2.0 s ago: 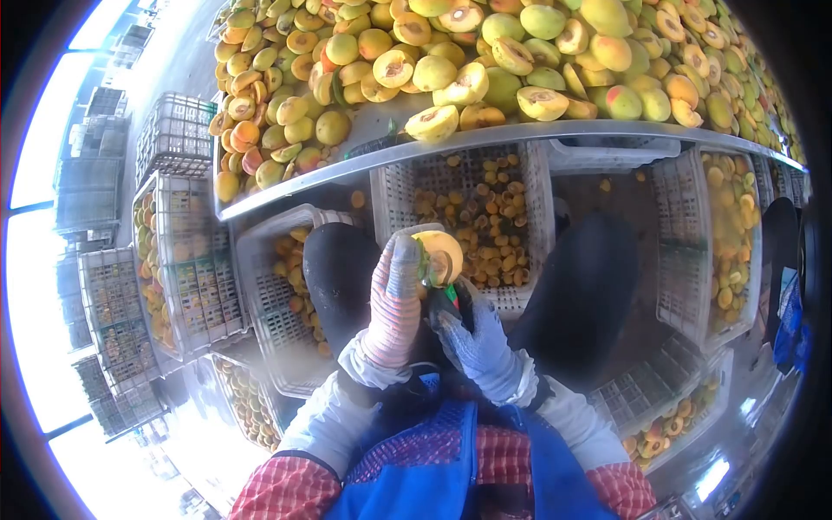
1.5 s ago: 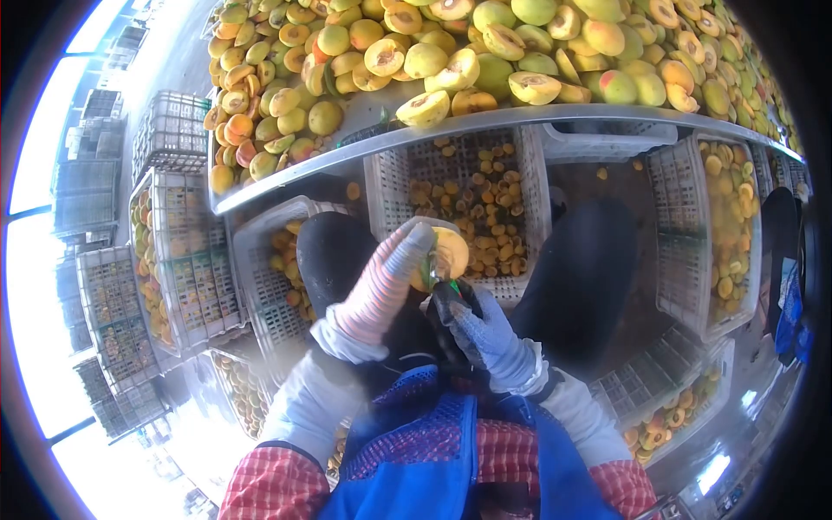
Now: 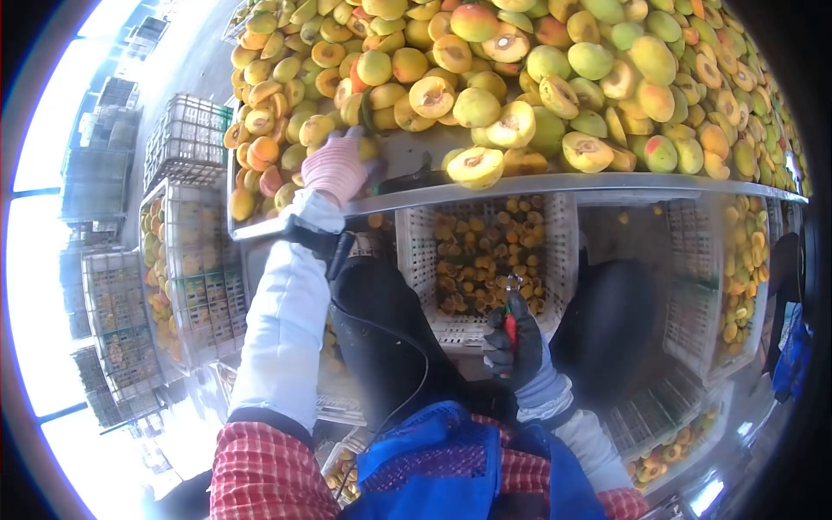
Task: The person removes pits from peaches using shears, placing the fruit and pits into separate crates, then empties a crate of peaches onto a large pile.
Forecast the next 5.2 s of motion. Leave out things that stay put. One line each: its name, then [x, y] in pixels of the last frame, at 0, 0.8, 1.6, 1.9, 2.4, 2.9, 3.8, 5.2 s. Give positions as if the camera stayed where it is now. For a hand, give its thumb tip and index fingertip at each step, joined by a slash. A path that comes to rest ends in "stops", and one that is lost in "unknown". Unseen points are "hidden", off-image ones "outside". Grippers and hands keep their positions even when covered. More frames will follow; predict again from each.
red and green handled pitting shears: [512, 309] [507, 319] [477, 355] [479, 368] [485, 381] [476, 347] [482, 306] [482, 356]
yellow peach half: [363, 151] [467, 315] [466, 337] [471, 349] [481, 346] hidden hidden hidden
yellow peach half: [325, 154] [325, 154] [325, 154] [325, 154] [325, 154] [325, 154] [449, 269] [467, 323]
left hand: [371, 163]/[355, 133] [468, 302]/[471, 278] [448, 317]/[468, 309] [458, 330]/[475, 320] [461, 317]/[492, 332] [300, 261]/[279, 249] [437, 241]/[451, 243] [449, 324]/[462, 308]
right hand: [521, 296]/[498, 320] [491, 336]/[492, 316] [462, 373]/[464, 362] [470, 387]/[461, 390] [494, 368]/[488, 408] [482, 332]/[472, 363] [490, 303]/[461, 319] [470, 378]/[478, 351]

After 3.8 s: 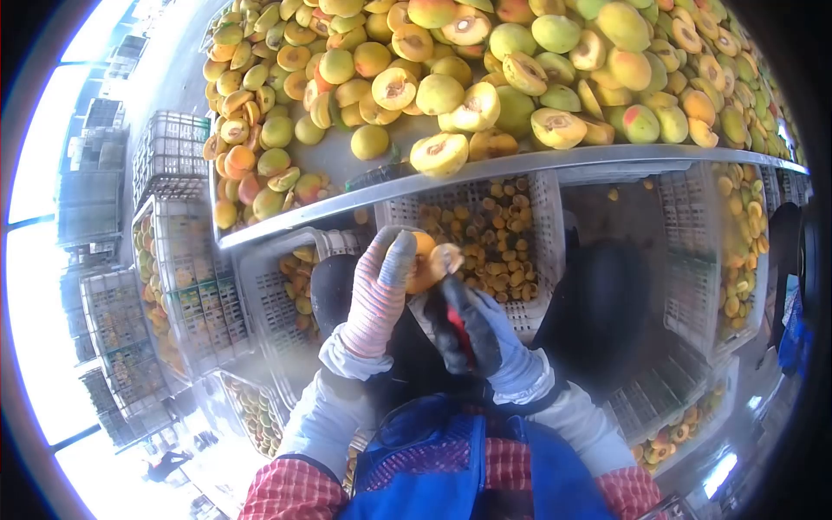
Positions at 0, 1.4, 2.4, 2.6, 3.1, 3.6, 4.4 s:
red and green handled pitting shears: [452, 296] [458, 348] [461, 368] [445, 383] [460, 355] [447, 285] [702, 122]
yellow peach half: [419, 261] [441, 315] [457, 325] [443, 316] [321, 329] hidden hidden
left hand: [399, 234]/[418, 235] [417, 317]/[433, 300] [440, 316]/[469, 321] [444, 319]/[458, 312] [277, 326]/[309, 310] [288, 325]/[281, 322] outside
right hand: [459, 294]/[433, 312] [446, 371]/[453, 343] [476, 356]/[475, 391] [457, 370]/[464, 406] [476, 339]/[462, 377] [457, 275]/[439, 296] [613, 44]/[662, 142]

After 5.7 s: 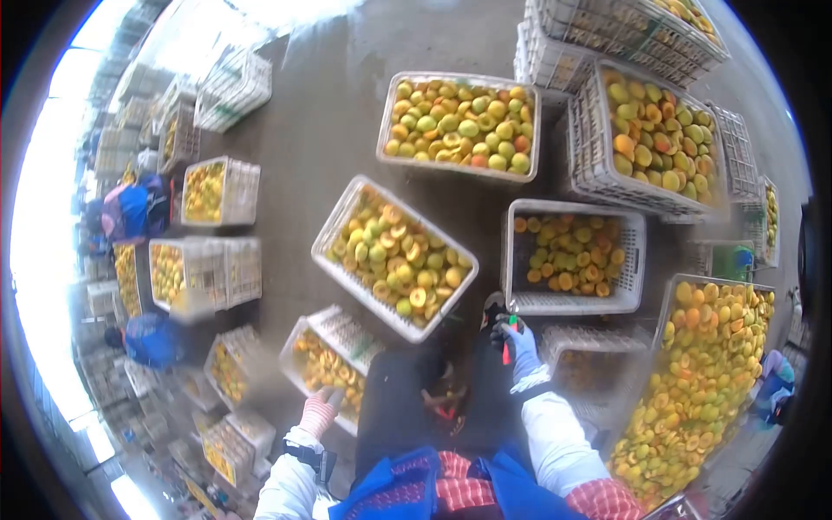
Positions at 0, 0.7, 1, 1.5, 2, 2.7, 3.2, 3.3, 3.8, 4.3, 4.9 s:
red and green handled pitting shears: [510, 333] [441, 313] [450, 317] [469, 331] [572, 388] [638, 470] [663, 444] [679, 446] [660, 499] [665, 514] outside
white plastic crate: [395, 259] [396, 251] [400, 257] [373, 283] [480, 346] [627, 411] [672, 442] [687, 457] [703, 490] [703, 480] [716, 510]
left hand: [339, 395]/[338, 392] [343, 213]/[331, 210] [343, 217]/[339, 220] [286, 264]/[286, 265] [334, 298]/[320, 308] [597, 350]/[579, 357] [711, 459]/[706, 458] [723, 482]/[719, 480] unknown
right hand: [500, 325]/[500, 320] [443, 299]/[452, 300] [448, 307]/[457, 309] [457, 326]/[466, 322] [565, 391]/[569, 389] [635, 470]/[631, 468] [661, 451]/[656, 445] [676, 453]/[671, 447] [660, 500]/[660, 497] [629, 496]/[632, 492] outside

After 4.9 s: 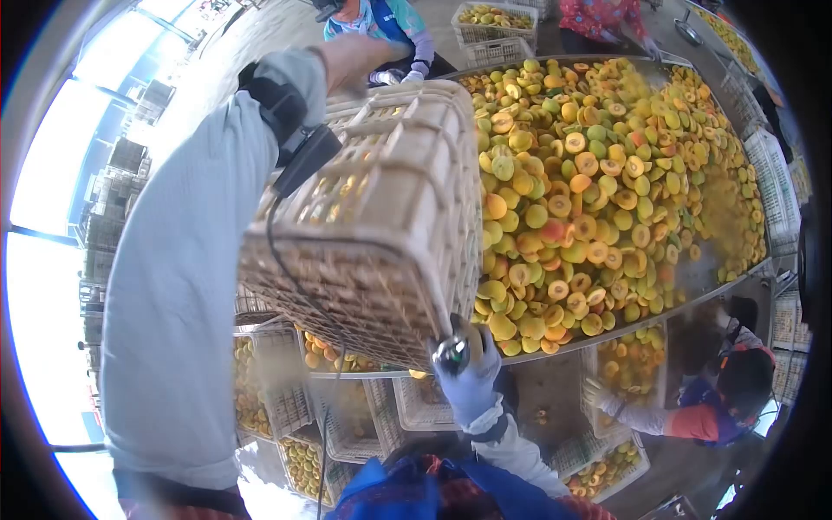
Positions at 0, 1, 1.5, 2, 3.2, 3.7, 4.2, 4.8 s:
red and green handled pitting shears: [452, 352] [428, 232] [415, 59] [435, 47] hidden hidden [263, 486] [249, 424]
white plastic crate: [364, 224] [379, 226] [341, 187] [361, 182] [299, 280] [288, 489] outside [231, 464]
left hand: [384, 73]/[401, 58] [365, 366]/[360, 349] [285, 294]/[299, 283] [272, 268]/[290, 261] [273, 390]/[266, 374] outside outside [252, 508]/[251, 502]
right hand: [432, 344]/[457, 323] [407, 238]/[424, 215] [400, 71]/[412, 73] [424, 58]/[443, 56] [415, 82]/[414, 60] [300, 440]/[301, 421] [268, 491]/[264, 482] [215, 414]/[215, 402]

